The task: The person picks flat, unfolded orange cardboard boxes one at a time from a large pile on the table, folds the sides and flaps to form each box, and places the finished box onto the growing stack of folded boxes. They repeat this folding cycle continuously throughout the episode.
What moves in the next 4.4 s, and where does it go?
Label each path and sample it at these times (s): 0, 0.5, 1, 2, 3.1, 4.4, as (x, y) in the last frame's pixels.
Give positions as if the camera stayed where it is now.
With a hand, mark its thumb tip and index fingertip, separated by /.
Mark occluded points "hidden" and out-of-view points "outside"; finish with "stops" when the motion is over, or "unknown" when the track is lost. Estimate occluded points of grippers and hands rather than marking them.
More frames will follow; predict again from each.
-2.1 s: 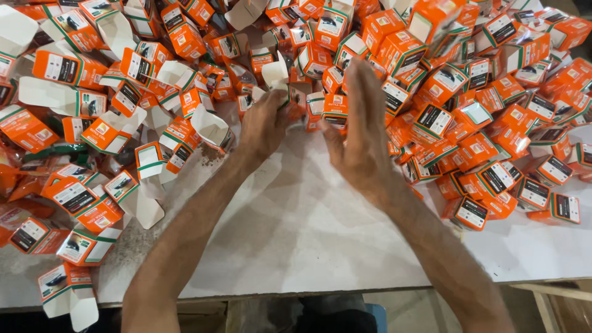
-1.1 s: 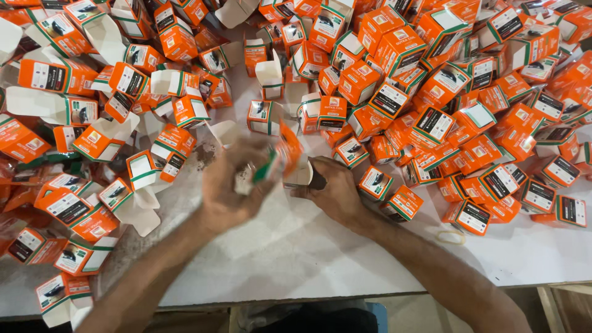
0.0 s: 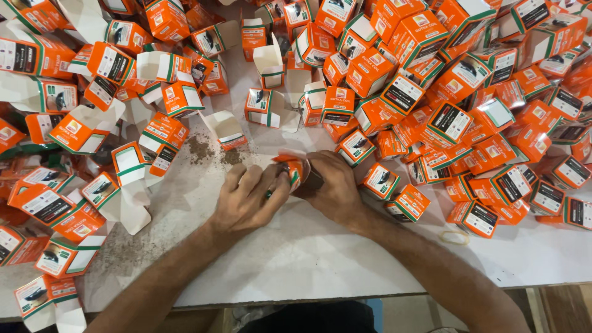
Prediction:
orange cardboard box: (303, 174) (302, 174) (294, 165) (293, 165) (294, 169) (430, 9)
orange and green plastic packet: (290, 172) (277, 205) (251, 199) (286, 165) hidden hidden
left hand: (272, 185)/(278, 174) (285, 205)/(284, 183) (262, 192)/(275, 171) (289, 166)/(289, 142) (283, 167)/(295, 150) (255, 151)/(234, 115)
right hand: (292, 191)/(300, 165) (297, 193)/(305, 161) (291, 193)/(301, 162) (297, 189)/(297, 160) (298, 187)/(313, 157) (300, 169)/(324, 111)

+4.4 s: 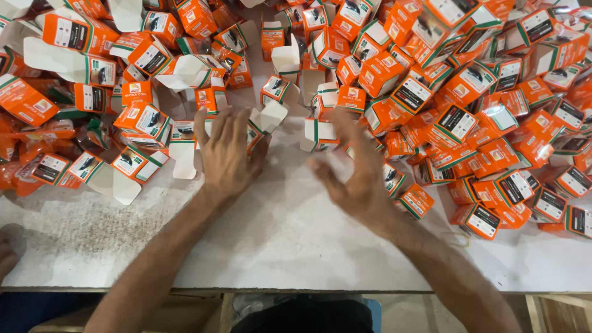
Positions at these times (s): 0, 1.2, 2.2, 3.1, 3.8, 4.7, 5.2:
orange cardboard box: (252, 131) (311, 181) (289, 172) (295, 176) (469, 35) hidden hidden
orange and green plastic packet: hidden (297, 188) (287, 167) hidden hidden hidden hidden
orange cardboard box: (323, 134) (323, 134) (323, 134) (323, 134) (299, 118) (298, 168) (305, 174)
left hand: (266, 148)/(249, 111) (295, 198)/(294, 188) (285, 173)/(291, 162) (293, 193)/(291, 183) (284, 134)/(284, 123) (224, 53)/(229, 34) (292, 186)/(302, 167)
right hand: (310, 164)/(336, 111) (298, 196)/(301, 164) (297, 194)/(294, 166) (295, 194)/(311, 158) (338, 126)/(406, 74) (297, 192)/(303, 154) (303, 192)/(307, 158)

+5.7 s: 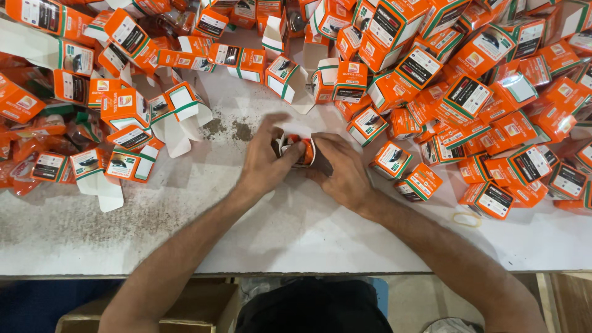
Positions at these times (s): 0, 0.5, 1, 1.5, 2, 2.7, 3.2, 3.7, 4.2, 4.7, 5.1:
orange cardboard box: (300, 153) (297, 153) (300, 154) (300, 156) (414, 27) (486, 24) stops
orange cardboard box: (286, 77) (286, 77) (286, 77) (286, 77) (286, 77) (309, 123) (312, 132) (303, 156) (302, 153) (297, 158) (294, 156)
orange and green plastic packet: hidden hidden hidden hidden hidden hidden hidden (228, 9) (300, 173) (296, 157) (289, 150)
left hand: (299, 147)/(290, 135) (283, 143)/(289, 143) (296, 175)/(304, 149) (294, 175)/(297, 164) (262, 115)/(255, 80) (305, 105)/(308, 86) unknown
right hand: (304, 173)/(313, 137) (304, 173)/(301, 145) (311, 174)/(319, 143) (301, 173)/(320, 143) (373, 81)/(454, 27) (306, 153)/(324, 107) (297, 173)/(320, 120) (294, 181)/(304, 139) (303, 181)/(310, 146) (298, 182)/(307, 147) (301, 181)/(302, 152)

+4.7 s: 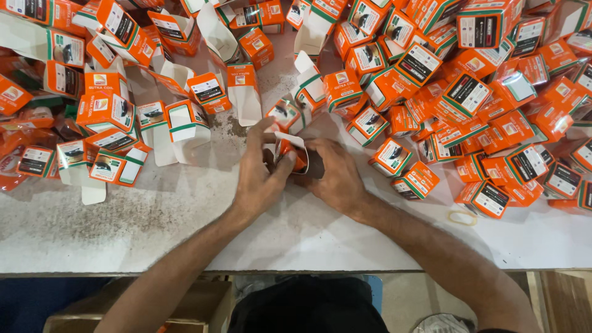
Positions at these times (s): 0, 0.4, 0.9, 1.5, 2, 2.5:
orange cardboard box: (294, 154) (292, 149) (295, 152) (297, 156) (299, 159) (309, 149)
left hand: (289, 156)/(276, 128) (289, 159)/(294, 137) (296, 151)/(291, 140) (290, 174)/(298, 160) (287, 181)/(294, 169) (283, 188)/(285, 158)
right hand: (294, 180)/(304, 145) (297, 178)/(299, 149) (300, 176)/(305, 153) (298, 174)/(320, 148) (298, 176)/(320, 151) (320, 155)/(309, 125)

